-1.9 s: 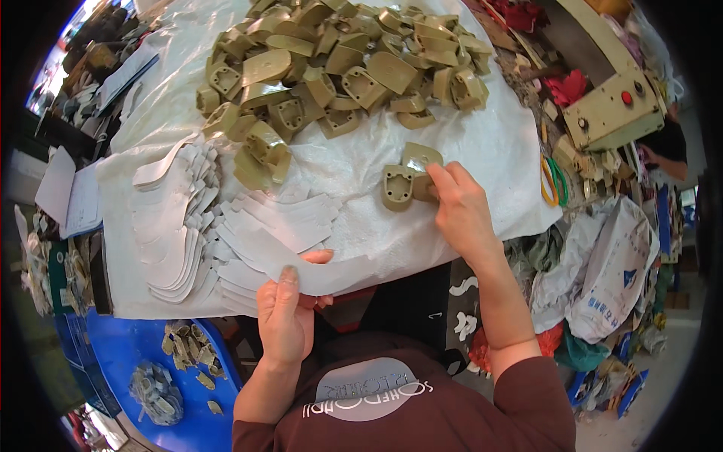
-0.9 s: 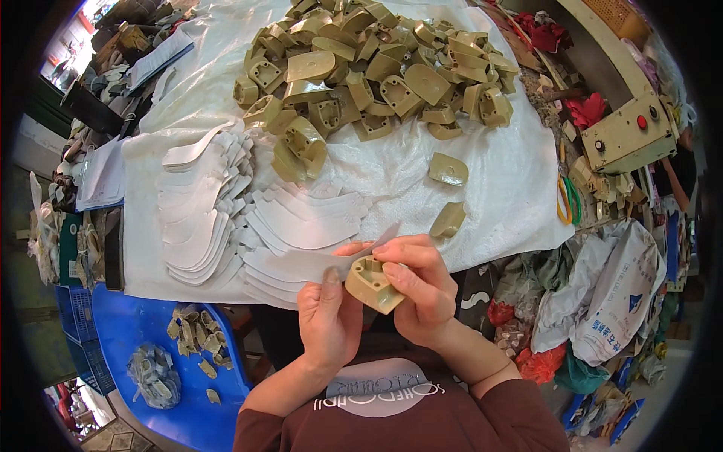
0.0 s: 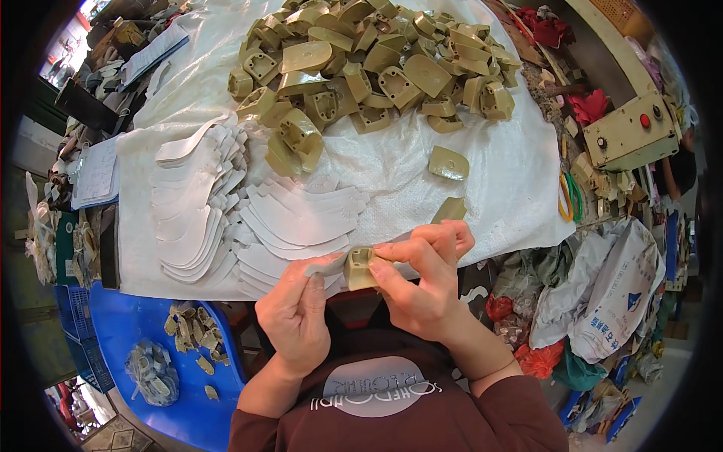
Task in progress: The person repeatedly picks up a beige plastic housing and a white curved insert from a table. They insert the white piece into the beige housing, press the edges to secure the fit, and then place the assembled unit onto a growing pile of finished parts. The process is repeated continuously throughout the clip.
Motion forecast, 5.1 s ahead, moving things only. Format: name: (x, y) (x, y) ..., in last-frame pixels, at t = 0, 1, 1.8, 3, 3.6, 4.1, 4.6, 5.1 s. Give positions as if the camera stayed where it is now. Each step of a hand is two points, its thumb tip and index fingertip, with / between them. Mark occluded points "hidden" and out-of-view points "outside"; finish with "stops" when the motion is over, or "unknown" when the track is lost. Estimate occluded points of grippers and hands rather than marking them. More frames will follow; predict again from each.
beige plastic housing: (361, 269) (370, 290) (370, 284) (367, 278) (375, 273) (373, 287) (379, 307) (362, 276)
white curved insert: (328, 266) hidden (383, 267) (379, 268) (391, 283) (357, 277) (357, 266) (357, 254)
left hand: (313, 274)/(325, 261) (375, 294)/(367, 285) (361, 302)/(361, 302) (368, 285)/(359, 276) (377, 293)/(366, 288) (367, 294)/(364, 235) (352, 297)/(350, 235) (336, 277)/(331, 226)
right hand: (382, 279)/(373, 269) (379, 299)/(367, 285) (414, 265)/(389, 261) (380, 281)/(378, 262) (398, 289)/(382, 248) (376, 312)/(377, 250) (365, 287)/(354, 282) (393, 280)/(358, 240)

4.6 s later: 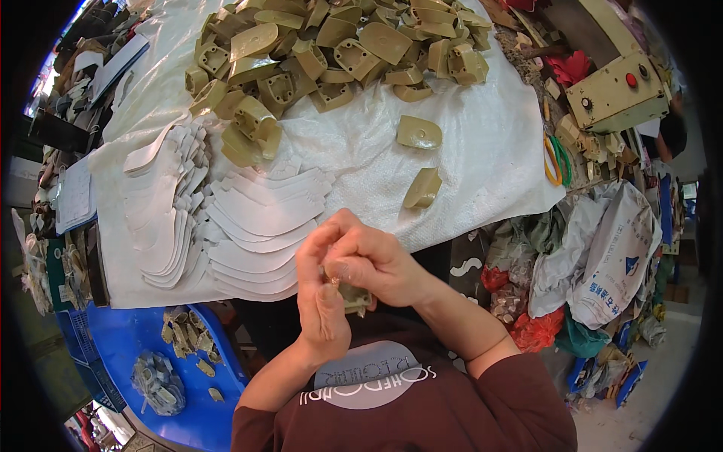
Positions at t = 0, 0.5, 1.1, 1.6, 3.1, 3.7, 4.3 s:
beige plastic housing: (352, 295) (330, 263) (343, 262) (355, 267) hidden hidden hidden
white curved insert: (324, 252) (323, 240) (341, 239) (359, 242) hidden hidden hidden
white curved insert: hidden hidden hidden hidden (260, 212) (353, 198) (297, 238)
left hand: (319, 287)/(317, 221) (301, 267)/(296, 213) (358, 284)/(332, 236) (357, 281)/(334, 243) (193, 306)/(166, 293) (293, 267)/(280, 226) (291, 241)/(308, 211)
right hand: (336, 274)/(325, 270) (362, 265)/(325, 224) (368, 247)/(349, 233) (367, 228)/(352, 235) (293, 221)/(295, 218) (384, 206)/(382, 198) (413, 198)/(431, 197)

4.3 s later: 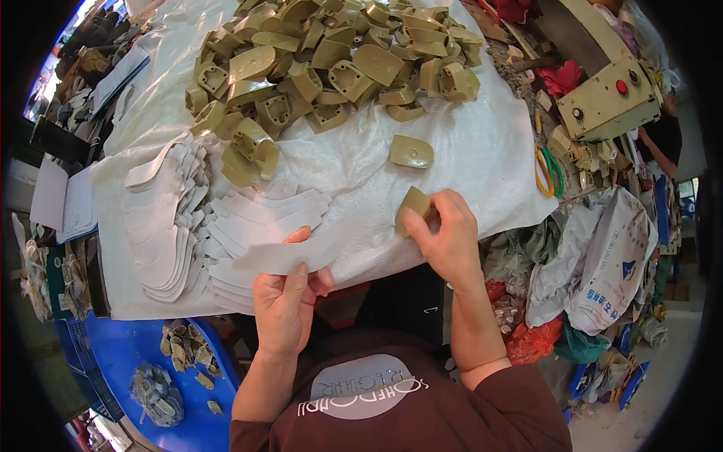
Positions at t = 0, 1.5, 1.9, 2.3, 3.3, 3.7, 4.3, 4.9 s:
beige plastic housing: (412, 210) (329, 276) (351, 276) (341, 302) (342, 283) (346, 297) (340, 282) (348, 282)
white curved insert: (296, 255) (309, 277) (330, 282) (338, 281) (358, 281) (362, 295) (349, 269) (362, 284)
left hand: (290, 258)/(306, 229) (308, 284)/(310, 266) (334, 282)/(325, 269) (356, 309)/(337, 297) (342, 301)/(343, 300) (345, 308)/(326, 317) (339, 286)/(323, 281) (352, 289)/(331, 283)
right hand: (407, 216)/(425, 214) (359, 287)/(337, 276) (347, 292)/(342, 273) (346, 312)/(338, 297) (377, 278)/(348, 266) (361, 297)/(343, 254) (360, 288)/(348, 259) (380, 293)/(359, 262)

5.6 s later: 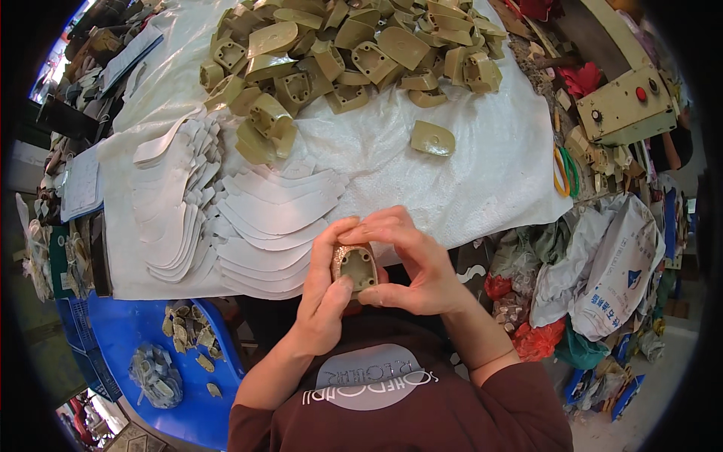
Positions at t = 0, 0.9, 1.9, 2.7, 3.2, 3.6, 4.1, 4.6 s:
beige plastic housing: (356, 268) (336, 264) (358, 271) (357, 258) (329, 266) (174, 336) hidden hidden
white curved insert: (341, 257) (328, 243) (358, 249) (369, 235) (345, 246) hidden hidden hidden
white curved insert: hidden hidden hidden hidden hidden (271, 197) (276, 201) (321, 188)
left hand: (346, 281)/(339, 217) (320, 265)/(307, 215) (351, 285)/(346, 241) (362, 257)/(346, 234) (343, 273)/(301, 240) (185, 335)/(157, 331) (275, 262)/(276, 244) (350, 262)/(339, 215)
right hand: (363, 302)/(353, 243) (359, 280)/(336, 231) (373, 234)/(363, 244) (375, 235)/(351, 220) (341, 268)/(329, 226) (311, 230)/(299, 215) (318, 206)/(314, 204) (362, 208)/(362, 196)

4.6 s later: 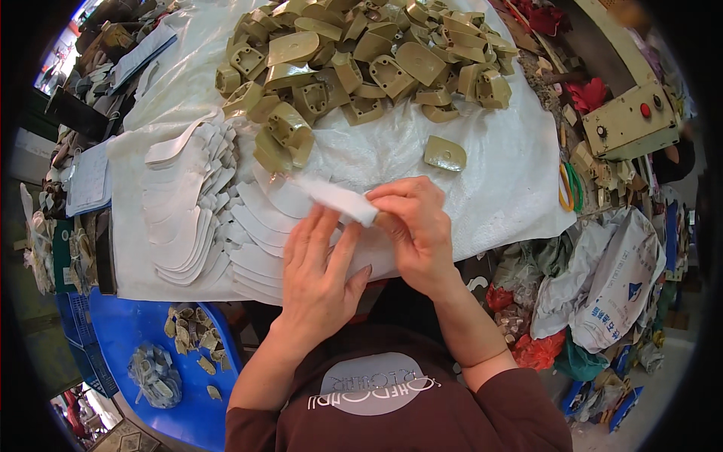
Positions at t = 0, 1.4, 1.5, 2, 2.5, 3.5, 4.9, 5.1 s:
beige plastic housing: (445, 155) (385, 280) (378, 283) (366, 273) (359, 257) (348, 269) (377, 279) (368, 273)
white curved insert: (339, 199) (329, 258) (325, 259) (329, 264) (346, 259) hidden (393, 295) (384, 267)
left hand: (361, 271)/(354, 225) (325, 267)/(354, 234) (329, 272)/(358, 238) (330, 273)/(349, 236) (334, 272)/(339, 253) (345, 283)/(342, 282) (373, 289)/(367, 292) (370, 283)/(359, 281)
right hand: (377, 220)/(378, 208) (387, 270)/(402, 268) (382, 272)/(395, 273) (370, 266)/(379, 263) (387, 273)/(364, 254) (363, 287)/(365, 265) (384, 280)/(369, 237) (389, 270)/(382, 232)

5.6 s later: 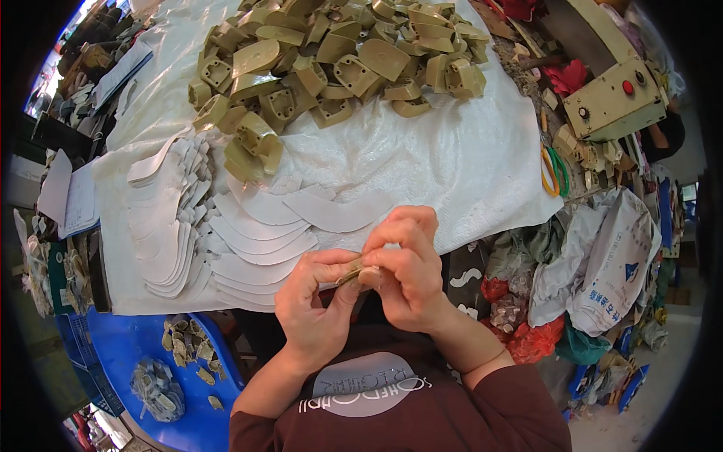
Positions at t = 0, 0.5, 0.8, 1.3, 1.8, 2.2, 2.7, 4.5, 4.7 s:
beige plastic housing: (351, 272) (369, 263) (350, 278) (360, 302) (335, 271) (342, 267) (357, 286) hidden hidden
white curved insert: (353, 264) (349, 259) (333, 270) (331, 261) (328, 252) (342, 258) (351, 301) hidden hidden
white curved insert: (338, 215) (338, 215) (338, 215) (338, 215) (338, 215) (338, 215) (338, 215) (384, 183) (317, 251)
left hand: (366, 280)/(348, 271) (361, 313)/(354, 272) (343, 295)/(338, 225) (330, 299)/(331, 227) (312, 278)/(308, 222) (373, 316)/(311, 224) (353, 293)/(351, 252) (229, 312)/(228, 300) (318, 256)/(337, 224)
right hand: (361, 267)/(369, 256) (375, 294)/(369, 227) (355, 316)/(348, 250) (352, 283)/(336, 271) (366, 286)/(331, 234) (344, 293)/(349, 241) (365, 255)/(363, 260) (380, 222)/(387, 199) (366, 246)/(363, 230)

